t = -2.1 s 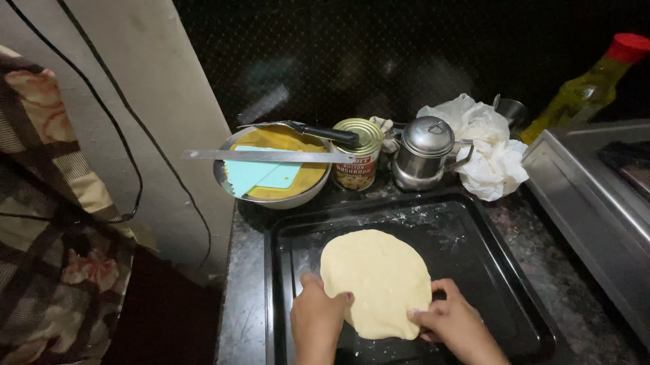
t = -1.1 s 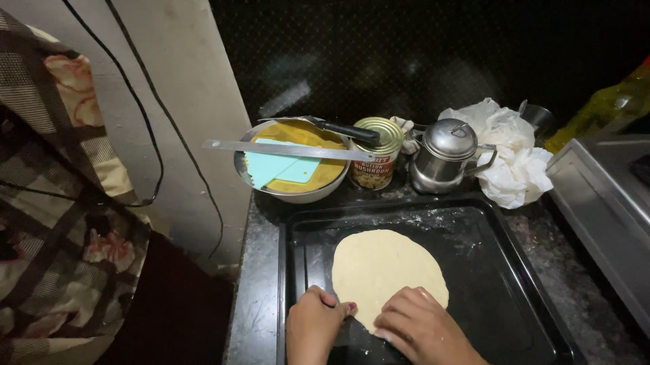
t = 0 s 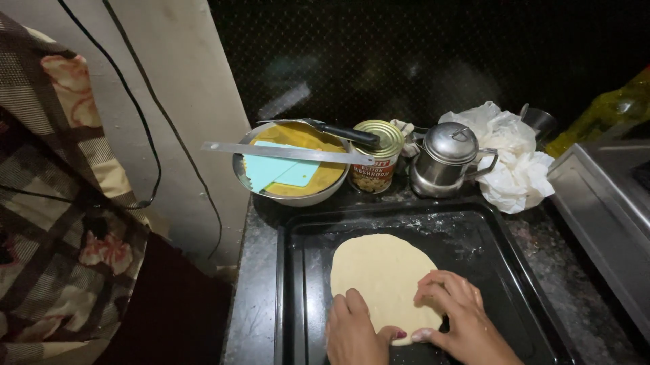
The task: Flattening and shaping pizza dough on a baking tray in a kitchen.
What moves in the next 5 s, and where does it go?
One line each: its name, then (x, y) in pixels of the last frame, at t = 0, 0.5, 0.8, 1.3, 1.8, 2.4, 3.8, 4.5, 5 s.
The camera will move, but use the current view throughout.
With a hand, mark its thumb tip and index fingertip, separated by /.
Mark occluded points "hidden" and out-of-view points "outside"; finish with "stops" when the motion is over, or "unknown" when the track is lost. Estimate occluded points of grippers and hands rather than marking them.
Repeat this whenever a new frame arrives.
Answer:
left hand: (399, 336)/(361, 302) (408, 357)/(377, 294) (421, 354)/(381, 276) (357, 245)/(348, 225) (333, 221)/(358, 217) (337, 217)/(361, 217) (323, 248)/(349, 238) (323, 248)/(349, 240) (330, 247)/(349, 240)
right hand: (414, 338)/(417, 302) (416, 351)/(416, 299) (427, 350)/(423, 292) (458, 275)/(445, 260) (462, 240)/(440, 230) (427, 210)/(413, 203) (376, 353)/(346, 317) (365, 322)/(363, 264) (416, 280)/(425, 238)

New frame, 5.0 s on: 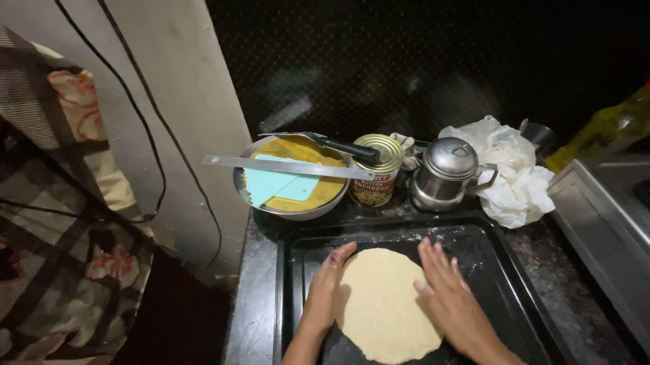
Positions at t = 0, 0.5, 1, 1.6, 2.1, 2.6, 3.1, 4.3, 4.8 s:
left hand: (333, 253)/(352, 247) (327, 260)/(345, 248) (337, 278)/(334, 258) (314, 285)/(323, 265) (377, 279)/(368, 252) (379, 283)/(374, 253) (336, 247)/(353, 233) (353, 295)/(332, 265) outside/(366, 282)
right hand: (419, 286)/(427, 244) (417, 301)/(422, 255) (460, 267)/(458, 248) (444, 279)/(451, 258) (391, 321)/(394, 272) (391, 309)/(392, 265) (373, 306)/(369, 259) (406, 321)/(407, 267) (410, 349)/(410, 275)

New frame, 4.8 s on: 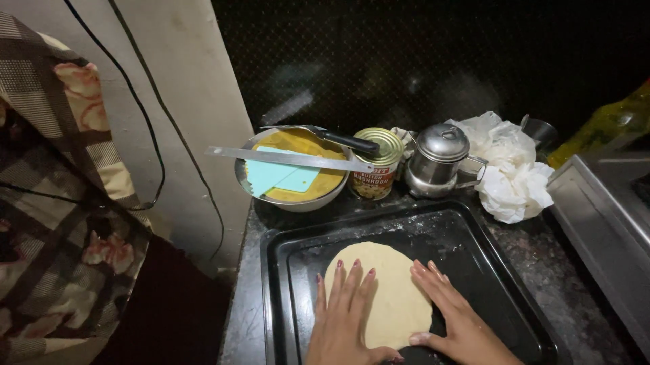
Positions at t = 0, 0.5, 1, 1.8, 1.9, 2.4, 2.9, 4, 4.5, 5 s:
left hand: (400, 360)/(367, 275) (409, 343)/(368, 272) (408, 335)/(368, 271) (304, 259)/(318, 236) (307, 250)/(326, 232) (317, 245)/(336, 231) (300, 243)/(325, 228) (324, 233)/(348, 226) (334, 229)/(343, 213) (317, 271)/(315, 246)
right hand: (409, 342)/(411, 269) (410, 325)/(414, 265) (410, 323)/(419, 259) (419, 301)/(433, 258) (406, 305)/(419, 259) (382, 308)/(393, 257) (341, 329)/(338, 270) (402, 227)/(389, 212) (375, 227)/(362, 212) (432, 244)/(418, 233)

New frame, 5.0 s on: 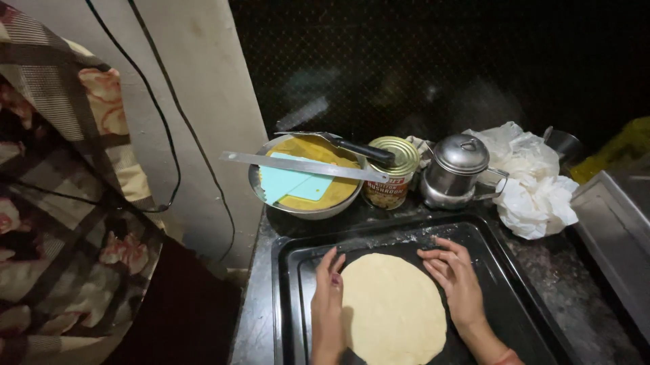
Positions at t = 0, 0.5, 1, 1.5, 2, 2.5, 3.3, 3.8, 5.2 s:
round flat pizza dough: (392, 309) (392, 304) (391, 301) (395, 297) (401, 295) (405, 299) (400, 302) (391, 301) (384, 293)
left hand: (335, 277)/(332, 251) (325, 273)/(336, 255) (323, 287)/(331, 267) (330, 304)/(334, 279) (328, 309)/(334, 281) (340, 299)/(340, 275) (332, 262)/(350, 244) (348, 245)/(358, 235) (356, 223)/(377, 224)
right hand: (453, 254)/(438, 242) (455, 257)/(440, 246) (433, 271)/(427, 253) (418, 364)/(393, 302) (385, 363)/(367, 306) (442, 357)/(418, 275) (456, 276)/(446, 262) (413, 286)/(417, 245) (411, 275)/(412, 237)

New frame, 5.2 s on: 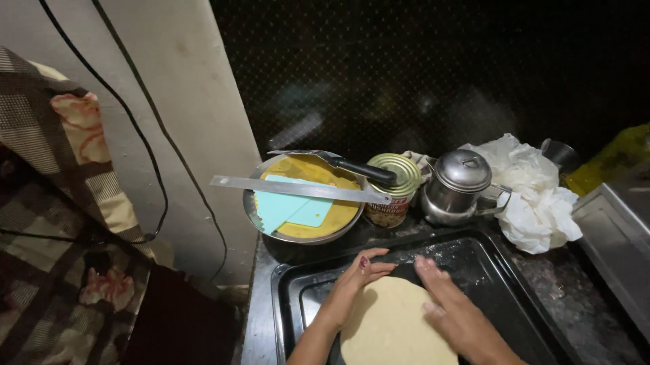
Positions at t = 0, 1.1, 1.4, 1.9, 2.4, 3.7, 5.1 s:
left hand: (364, 255)/(385, 252) (346, 276)/(370, 267) (335, 277)/(360, 265) (332, 304)/(353, 287) (388, 325)/(362, 288) (359, 320)/(353, 285) (332, 290)/(344, 263)
right hand: (426, 309)/(423, 265) (386, 363)/(370, 318) outside/(359, 331) outside/(360, 364) outside/(425, 318) (429, 338)/(419, 283) (425, 325)/(414, 277)

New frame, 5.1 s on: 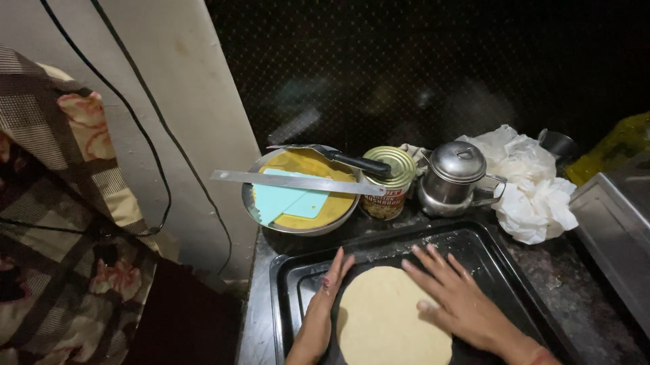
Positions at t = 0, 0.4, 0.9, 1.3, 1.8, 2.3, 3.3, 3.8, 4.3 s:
left hand: (326, 273)/(339, 249) (376, 311)/(347, 263) (384, 354)/(376, 298) (393, 362)/(379, 309) (343, 350)/(342, 313) outside/(328, 299) (313, 292)/(330, 265) (339, 250)/(357, 240) (348, 245)/(361, 234)
right hand: (418, 307)/(407, 262) (425, 314)/(433, 253) outside/(414, 288) outside/(410, 309) outside/(465, 287) (442, 344)/(461, 267) (471, 274)/(458, 253) (421, 235)/(409, 223) (398, 236)/(385, 220)

